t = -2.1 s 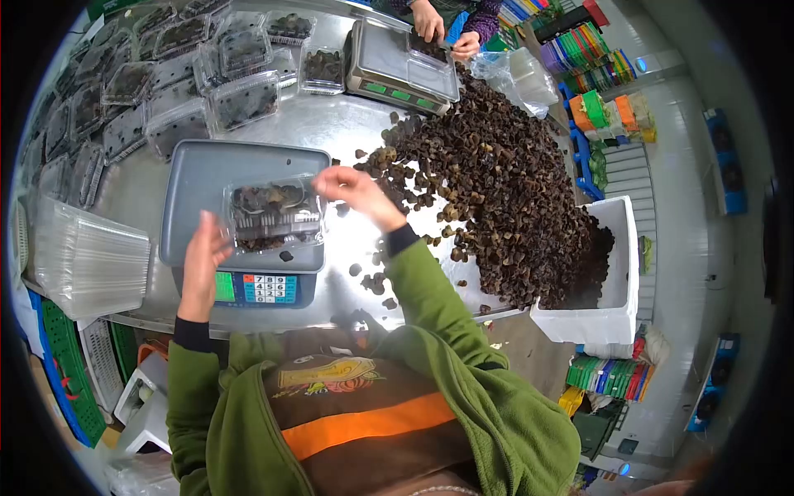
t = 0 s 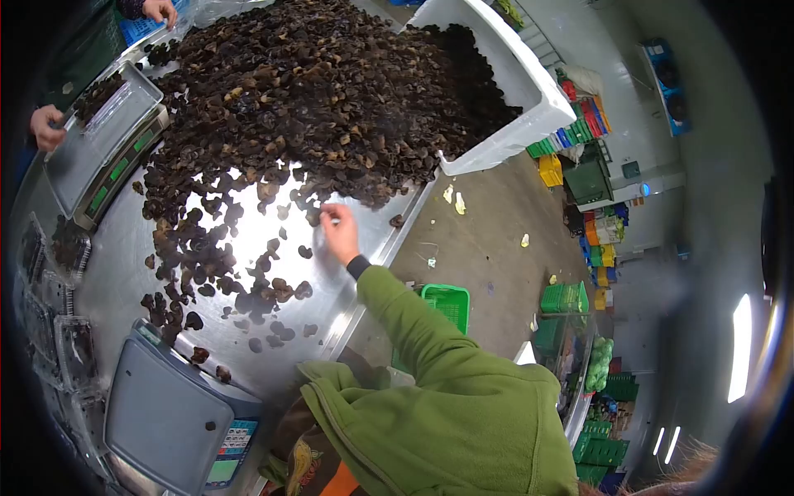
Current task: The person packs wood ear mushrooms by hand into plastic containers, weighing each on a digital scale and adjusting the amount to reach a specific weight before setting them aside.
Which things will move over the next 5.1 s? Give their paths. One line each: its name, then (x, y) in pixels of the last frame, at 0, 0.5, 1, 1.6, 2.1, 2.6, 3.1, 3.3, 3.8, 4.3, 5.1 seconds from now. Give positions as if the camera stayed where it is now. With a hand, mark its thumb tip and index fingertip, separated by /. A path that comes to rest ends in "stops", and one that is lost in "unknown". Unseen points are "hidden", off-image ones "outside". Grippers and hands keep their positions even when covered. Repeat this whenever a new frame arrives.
clear plastic clamshell container: hidden hidden (151, 397) (158, 435) (143, 428) (162, 442) (162, 442) (158, 426) (171, 436) (173, 414) hidden
handful of wood ear mushrooms: hidden hidden (272, 180) (165, 350) (161, 446) (171, 449) (171, 449) (171, 449) (171, 446) (171, 425) hidden

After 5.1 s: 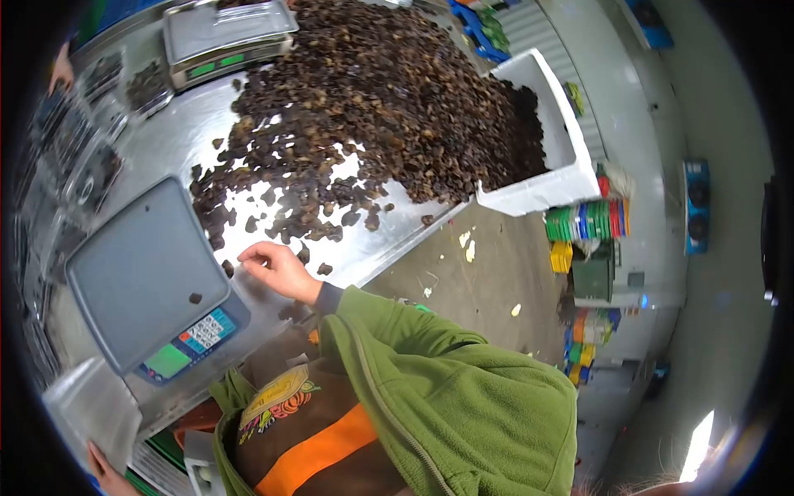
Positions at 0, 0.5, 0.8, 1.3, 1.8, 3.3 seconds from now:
clear plastic clamshell container: hidden hidden hidden (157, 261) (139, 289) (137, 272)
handful of wood ear mushrooms: hidden hidden hidden (304, 150) (164, 251) (146, 288)

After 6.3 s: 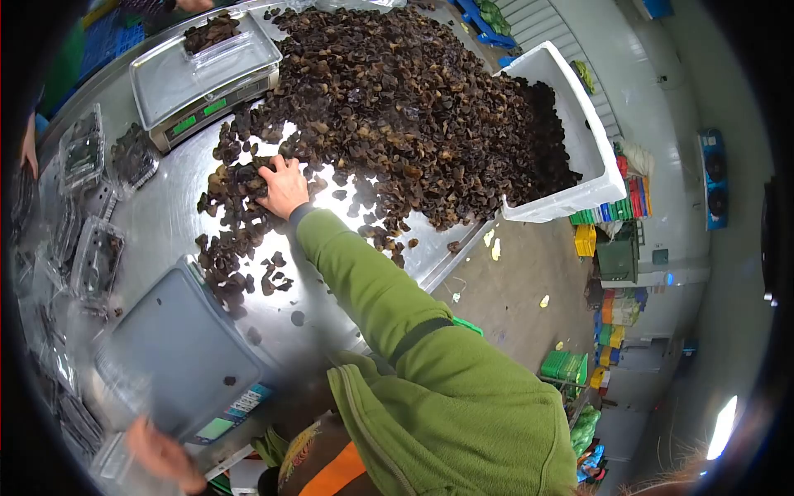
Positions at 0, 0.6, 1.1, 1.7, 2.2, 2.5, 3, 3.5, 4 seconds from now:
clear plastic clamshell container: (122, 403) (183, 339) (158, 319) (167, 329) (148, 327) (165, 329) stops
handful of wood ear mushrooms: (257, 180) (236, 267) (176, 333) (184, 339) (159, 348) (178, 345) stops
left hand: (149, 434)/(140, 430) (224, 388)/(150, 373) (178, 364)/(136, 355) (198, 383)/(153, 367) (190, 379)/(123, 381) (180, 386)/(124, 385) (120, 451)/(108, 454) (108, 396)/(93, 396) (81, 369)/(93, 339)
right hand: (262, 198)/(263, 174) (235, 303)/(226, 277) (236, 286)/(238, 247) (278, 267)/(279, 252) (169, 394)/(140, 358) (164, 307)/(162, 296) (264, 347)/(253, 328) (234, 391)/(226, 386) (214, 340)/(206, 316)

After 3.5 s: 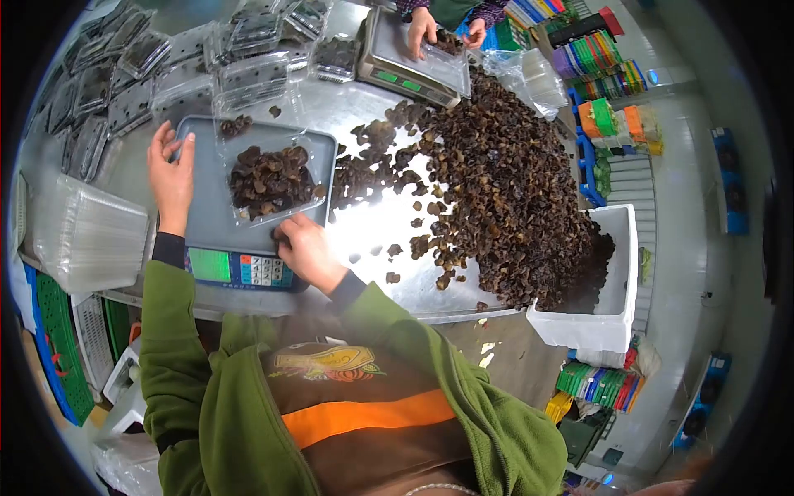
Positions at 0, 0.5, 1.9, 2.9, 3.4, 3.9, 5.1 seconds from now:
clear plastic clamshell container: (268, 164) (268, 164) (219, 91) hidden hidden hidden hidden
handful of wood ear mushrooms: (272, 181) (272, 181) (216, 89) hidden hidden hidden hidden
left hand: (187, 136)/(166, 125) (192, 98)/(213, 106) (166, 141)/(167, 132) (68, 261)/(66, 254) unknown
right hand: (287, 244)/(287, 235) (335, 190)/(341, 175) (278, 137)/(284, 117) (330, 220)/(353, 188) unknown

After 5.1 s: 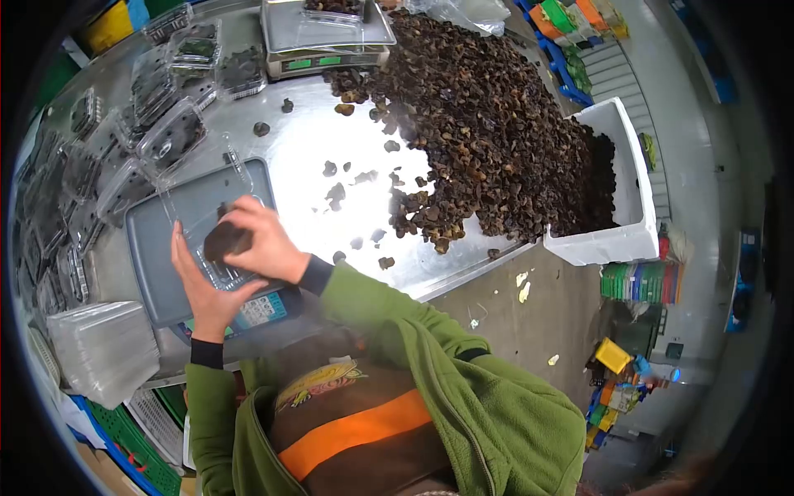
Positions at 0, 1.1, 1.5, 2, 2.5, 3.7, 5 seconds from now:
clear plastic clamshell container: (217, 223) (219, 224) (211, 221) (226, 216) (228, 218) (119, 181) hidden
handful of wood ear mushrooms: (227, 239) (223, 240) (207, 243) (226, 228) (231, 233) (116, 183) hidden
left hand: (256, 276)/(180, 229) (127, 282)/(107, 273) (216, 262)/(157, 224) (219, 248)/(161, 213) (136, 183)/(140, 187) (102, 257)/(101, 251) unknown
right hand: (234, 254)/(227, 223) (379, 199)/(387, 192) (219, 239)/(212, 215) (244, 183)/(242, 163) (338, 210)/(340, 187) (188, 222)/(187, 186) unknown

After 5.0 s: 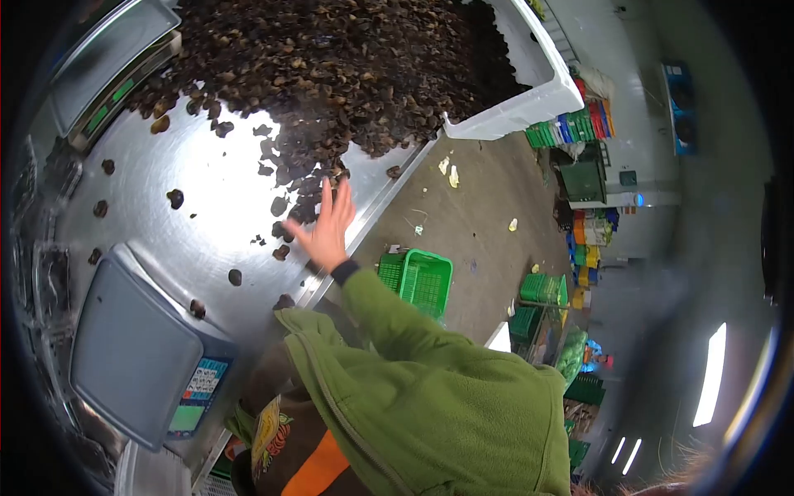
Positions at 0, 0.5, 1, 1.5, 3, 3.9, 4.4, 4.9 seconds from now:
clear plastic clamshell container: hidden (114, 366) (121, 350) (128, 354) (113, 353) (113, 347) (131, 357) (135, 346)
handful of wood ear mushrooms: hidden hidden (303, 122) (252, 182) (125, 357) (125, 353) (128, 358) (133, 345)

